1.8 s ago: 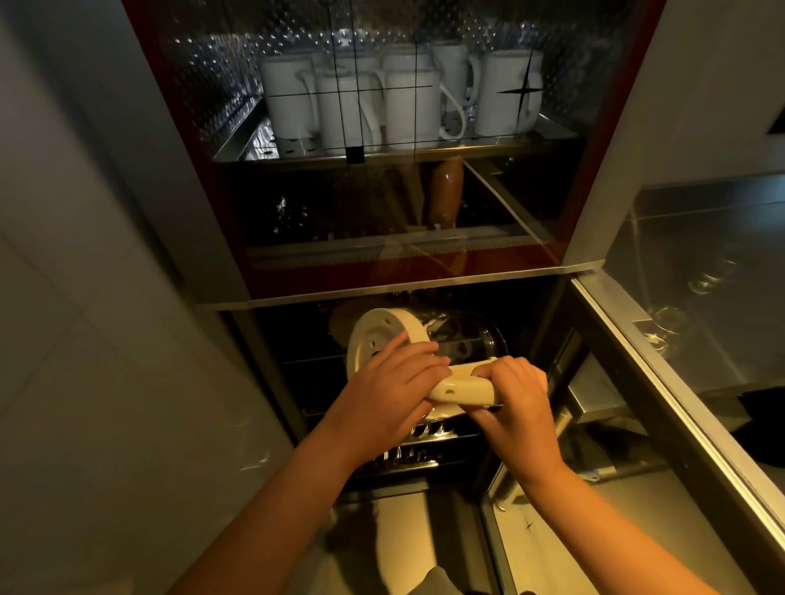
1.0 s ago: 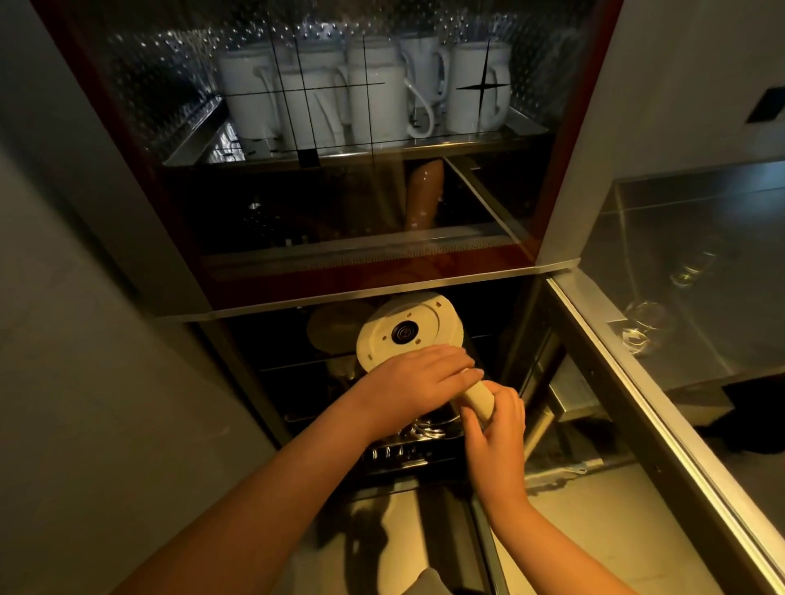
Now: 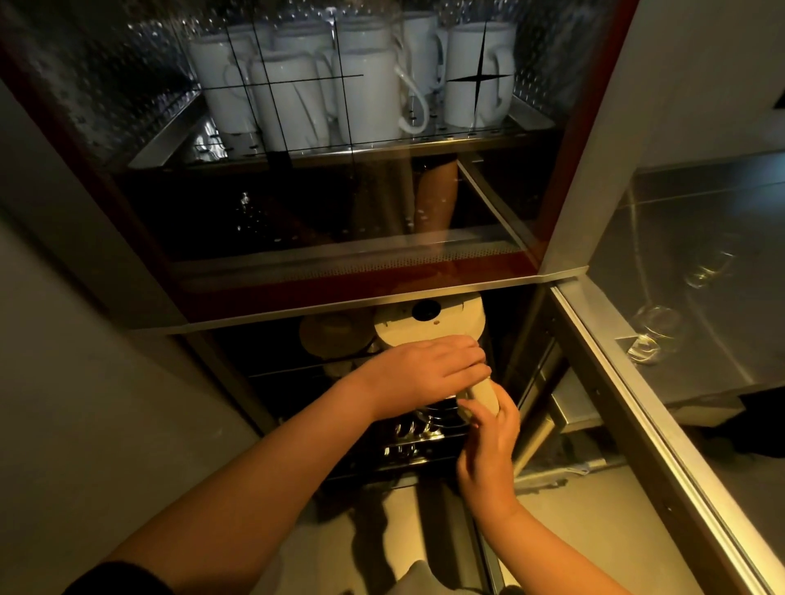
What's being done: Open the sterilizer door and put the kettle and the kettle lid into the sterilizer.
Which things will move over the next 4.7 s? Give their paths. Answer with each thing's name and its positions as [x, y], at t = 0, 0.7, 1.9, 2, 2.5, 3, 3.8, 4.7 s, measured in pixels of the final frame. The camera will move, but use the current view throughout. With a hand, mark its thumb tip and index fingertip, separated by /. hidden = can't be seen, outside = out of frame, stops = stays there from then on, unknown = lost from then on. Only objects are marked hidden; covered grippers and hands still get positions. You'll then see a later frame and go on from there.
glass kettle with cream base and handle: [430, 337] [431, 331] [425, 320] [425, 318] [419, 316] [415, 323] [416, 322] [424, 321]
left hand: [455, 378]/[483, 365] [435, 376]/[473, 364] [437, 384]/[459, 335] [443, 378]/[458, 329] [446, 367]/[445, 317] [431, 387]/[425, 331] [422, 381]/[432, 335] [428, 379]/[441, 335]
right hand: [465, 439]/[458, 392] [434, 414]/[427, 382] [420, 390]/[414, 349] [419, 389]/[419, 339] [408, 375]/[412, 336] [420, 389]/[432, 334] [435, 382]/[437, 329] [453, 387]/[448, 334]

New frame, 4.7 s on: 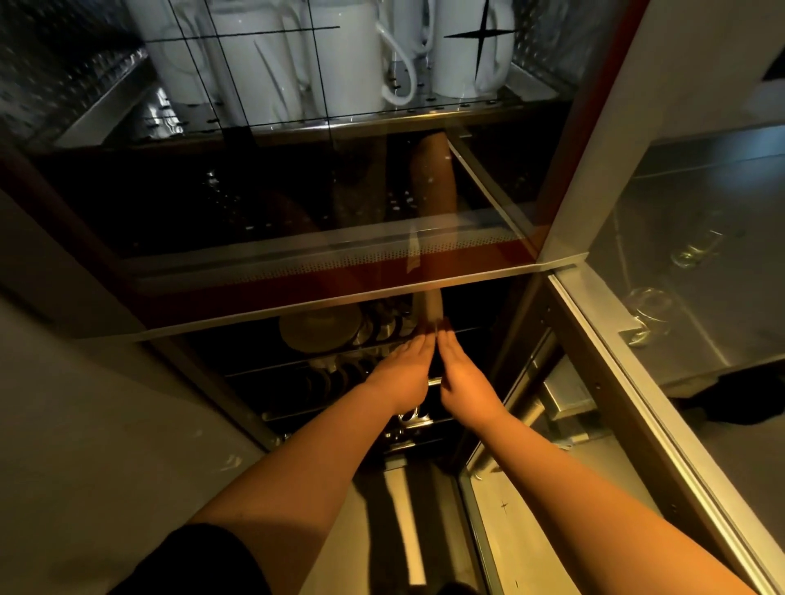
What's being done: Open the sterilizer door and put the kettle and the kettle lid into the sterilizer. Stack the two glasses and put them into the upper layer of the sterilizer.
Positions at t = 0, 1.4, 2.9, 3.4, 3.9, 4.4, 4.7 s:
clear drinking glass: [646, 313] [646, 313] [655, 292] [658, 290] [651, 288] [687, 224] [716, 231]
clear drinking glass: [698, 243] [698, 243] [702, 241] [692, 266] [690, 274] [692, 282] [676, 292]
left hand: [419, 372]/[431, 325] [696, 311]/[706, 263] [669, 298]/[681, 269] [672, 297]/[682, 268] [664, 301]/[664, 265] [708, 239]/[695, 193] [738, 250]/[717, 195]
right hand: [445, 379]/[439, 324] [742, 287]/[745, 258] [714, 243]/[718, 234] [702, 265]/[707, 262] [674, 266]/[736, 255] [671, 274]/[723, 258] [658, 278]/[695, 262]

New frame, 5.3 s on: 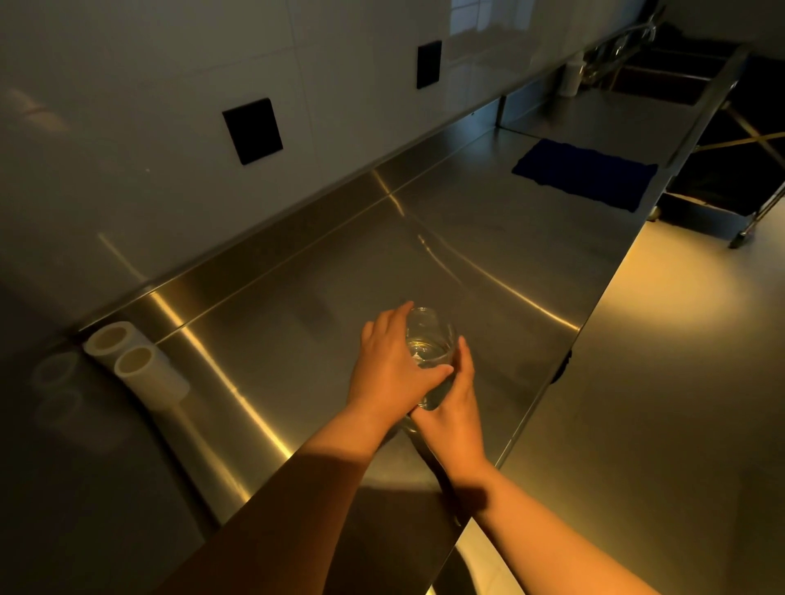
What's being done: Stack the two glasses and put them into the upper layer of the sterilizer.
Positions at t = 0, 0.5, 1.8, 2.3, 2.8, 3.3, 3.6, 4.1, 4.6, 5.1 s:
clear drinking glass: [427, 337] [423, 340] [422, 331] [446, 323] [489, 309] [531, 344] [577, 393] hidden hidden hidden
clear drinking glass: [432, 383] [425, 379] [426, 373] [448, 371] [490, 379] [513, 491] [510, 590] outside hidden hidden
left hand: [448, 366]/[410, 299] [441, 375]/[408, 303] [447, 366]/[404, 298] [474, 367]/[425, 285] [521, 382]/[461, 278] [365, 351]/[442, 300] [299, 401]/[437, 396] [324, 507]/[487, 496] unknown
right hand: [394, 393]/[457, 334] [397, 385]/[449, 324] [391, 382]/[449, 321] [408, 377]/[476, 313] [437, 393]/[522, 280] [428, 472]/[579, 283] outside/[596, 273] unknown

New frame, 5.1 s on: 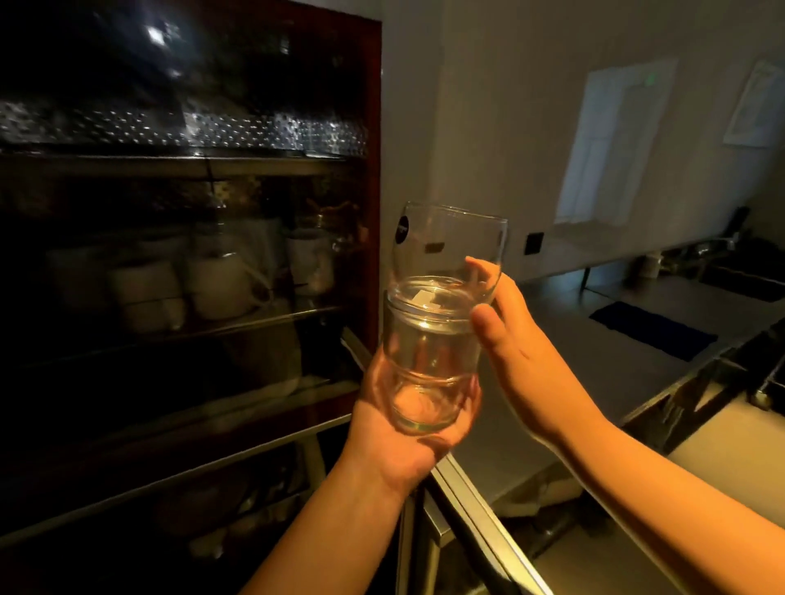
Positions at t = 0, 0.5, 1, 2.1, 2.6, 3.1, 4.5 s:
clear drinking glass: [444, 267] [301, 266] outside hidden hidden hidden hidden
clear drinking glass: [428, 372] [304, 398] outside outside hidden hidden hidden
red-framed glass sterilizer door with control panel: [196, 239] [196, 239] [196, 239] [196, 239] [196, 239] [196, 239] [173, 241]
left hand: [411, 335]/[458, 345] [276, 358]/[334, 363] outside unknown
right hand: [459, 295]/[457, 254] [372, 278]/[301, 258] [72, 346]/outside [131, 499]/[114, 514] [132, 505]/[126, 512] [105, 507]/[91, 517] outside

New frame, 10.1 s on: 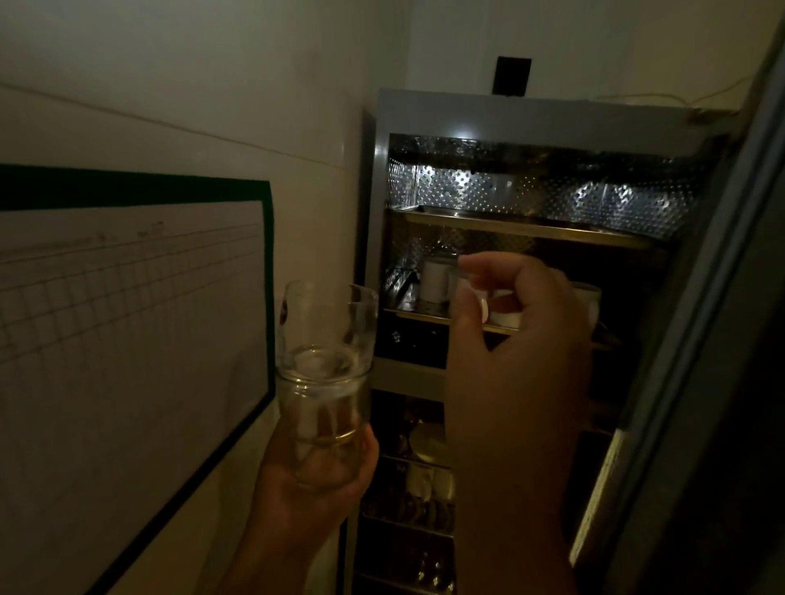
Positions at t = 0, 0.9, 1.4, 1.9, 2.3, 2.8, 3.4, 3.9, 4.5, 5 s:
clear drinking glass: [328, 335] [393, 333] [468, 333] [567, 326] [597, 311] [567, 250] [549, 210] [556, 202] [573, 199] [577, 195]
clear drinking glass: [325, 429] [385, 422] [456, 416] [560, 402] [583, 377] [545, 307] [523, 267] [518, 221] [504, 180] [498, 187]
red-framed glass sterilizer door with control panel: [711, 356] outside outside outside [678, 208] stops
left hand: [296, 393]/[336, 394] [374, 383]/[399, 383] [441, 375]/[458, 379] [543, 358]/[561, 376] [576, 349]/[599, 362] [531, 266]/[557, 294] [507, 240]/[535, 251] [513, 220]/[520, 214] [510, 169]/[472, 150] [517, 176]/[491, 150]
right hand: [459, 282]/[454, 259] outside outside outside outside [574, 270]/[542, 244] [572, 224]/[529, 205] [557, 207]/[556, 172] [557, 219]/[593, 174] [557, 206]/[602, 175]

